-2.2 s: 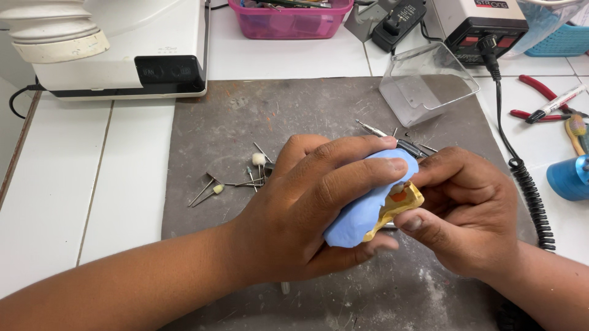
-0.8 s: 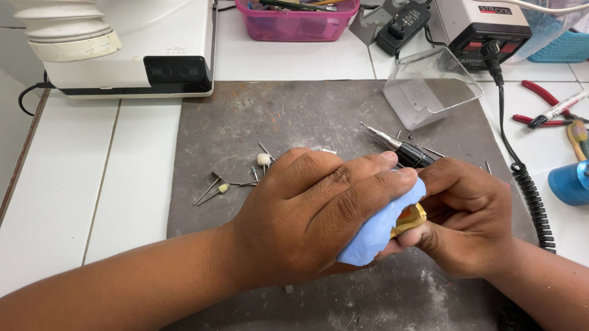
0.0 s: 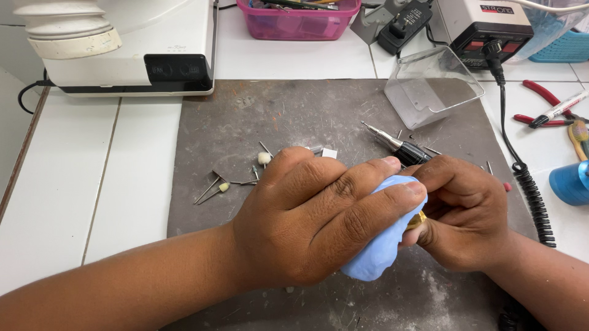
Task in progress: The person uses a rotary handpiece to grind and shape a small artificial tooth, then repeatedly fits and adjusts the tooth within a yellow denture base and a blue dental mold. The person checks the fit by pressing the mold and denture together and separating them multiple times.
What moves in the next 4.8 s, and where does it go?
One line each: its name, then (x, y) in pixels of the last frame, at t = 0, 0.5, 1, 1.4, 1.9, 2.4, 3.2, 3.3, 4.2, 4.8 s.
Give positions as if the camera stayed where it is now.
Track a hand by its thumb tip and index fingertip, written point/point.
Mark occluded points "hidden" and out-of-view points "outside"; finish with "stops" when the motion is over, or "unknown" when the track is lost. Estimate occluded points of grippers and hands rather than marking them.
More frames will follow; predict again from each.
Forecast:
blue dental mold: (383, 230) (384, 205) (372, 231) (378, 229) (375, 216) (358, 168) (365, 198) (365, 197) (381, 214) (384, 225)
yellow denture base with teeth: (417, 220) (382, 231) (374, 257) (374, 255) (375, 245) (347, 169) (350, 177) (347, 177) (408, 256) (408, 270)
left hand: (408, 232)/(419, 188) (390, 246)/(399, 199) (381, 260)/(365, 228) (384, 257)/(367, 229) (381, 255)/(354, 205) (361, 184)/(349, 139) (348, 168)/(356, 157) (347, 168)/(350, 156) (407, 230)/(435, 194) (400, 231)/(439, 215)
right hand: (412, 236)/(407, 203) (381, 252)/(397, 212) (370, 287)/(422, 233) (370, 289)/(418, 230) (372, 294)/(415, 231) (366, 215)/(408, 169) (361, 235)/(396, 183) (362, 234)/(397, 181) (409, 250)/(411, 191) (405, 255)/(413, 200)

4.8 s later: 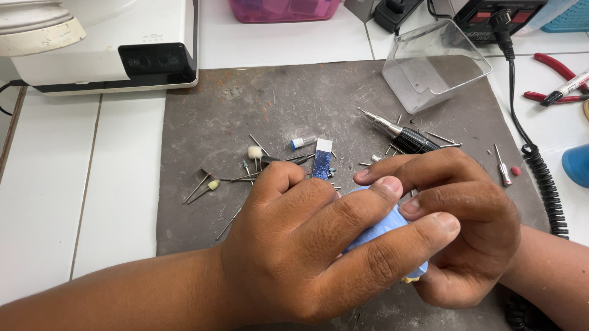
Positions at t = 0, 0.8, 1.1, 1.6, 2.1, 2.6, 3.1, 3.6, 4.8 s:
blue dental mold: (382, 230) (370, 205) (364, 193) (386, 197) (371, 213) (372, 226) (373, 230) (382, 240) (406, 205)
yellow denture base with teeth: (410, 279) (403, 240) (391, 224) (388, 224) (393, 203) (364, 255) (381, 248) (412, 236) (402, 229)
left hand: (401, 236)/(445, 219) (393, 219)/(423, 169) (385, 220)/(407, 151) (396, 232)/(383, 180) (379, 248)/(387, 167) (377, 244)/(359, 179) (388, 261)/(379, 187) (398, 260)/(410, 199) (403, 234)/(422, 182)
right hand: (407, 259)/(414, 198) (406, 242)/(399, 167) (400, 234)/(380, 168) (389, 242)/(382, 159) (376, 239)/(359, 163) (392, 270)/(349, 181) (411, 287)/(363, 186) (407, 281)/(391, 180) (377, 255)/(387, 201)

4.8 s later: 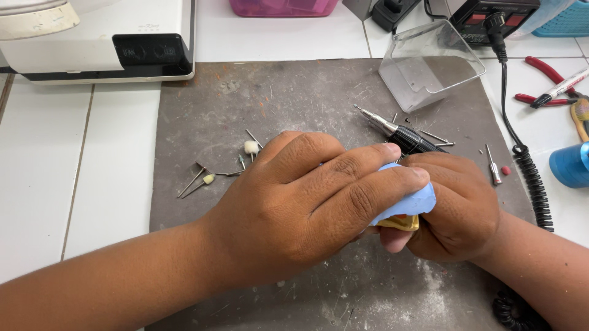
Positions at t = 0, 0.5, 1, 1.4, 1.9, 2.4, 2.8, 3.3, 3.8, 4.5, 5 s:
blue dental mold: (405, 198) (397, 211) (398, 208) (397, 198) (387, 179) (371, 171) (366, 176) (367, 179) (311, 138) (301, 155) (291, 173)
yellow denture base with teeth: (399, 222) (386, 229) (388, 227) (392, 220) (396, 205) (419, 194) (410, 196) (398, 196) (393, 209) (400, 158) (346, 180)
left hand: (400, 228)/(422, 174) (385, 228)/(422, 186) (389, 226)/(423, 184) (393, 218)/(423, 171) (382, 216)/(386, 145) (384, 284)/(405, 167) (376, 268)/(406, 166) (378, 263)/(395, 158) (268, 108)/(334, 85) (254, 110)/(326, 105) (237, 145)/(324, 105)
right hand: (374, 249)/(385, 196) (361, 251)/(382, 199) (359, 239)/(385, 197) (368, 249)/(384, 194) (391, 226)/(381, 200) (391, 207)/(379, 206) (392, 211)/(379, 209) (394, 211)/(377, 205) (412, 205)/(378, 200) (424, 158)/(391, 161) (356, 179)/(350, 188)

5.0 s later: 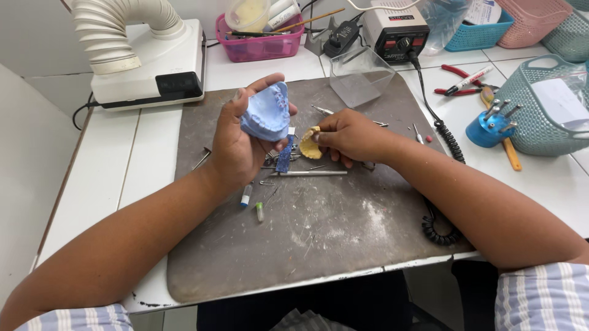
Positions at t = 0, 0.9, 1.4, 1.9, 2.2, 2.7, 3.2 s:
blue dental mold: (266, 112) (274, 167) (282, 164) (291, 187) (293, 181) stops
yellow denture base with teeth: (310, 143) (318, 134) (322, 127) stops
dark blue articulating paper strip: (285, 154) (310, 130) (325, 114) (335, 101) (341, 103) (342, 110) (342, 110)
left hand: (239, 91)/(279, 80) (240, 153)/(275, 133) (266, 166)/(276, 133) (294, 208)/(289, 168) (279, 198)/(287, 160) (273, 192)/(293, 159) (274, 197)/(289, 161)
right hand: (314, 138)/(313, 148) (312, 161)/(291, 157) (334, 113)/(337, 106) (345, 100)/(349, 93) (352, 103)/(356, 96) (353, 109)/(355, 104) (353, 111)/(354, 104)

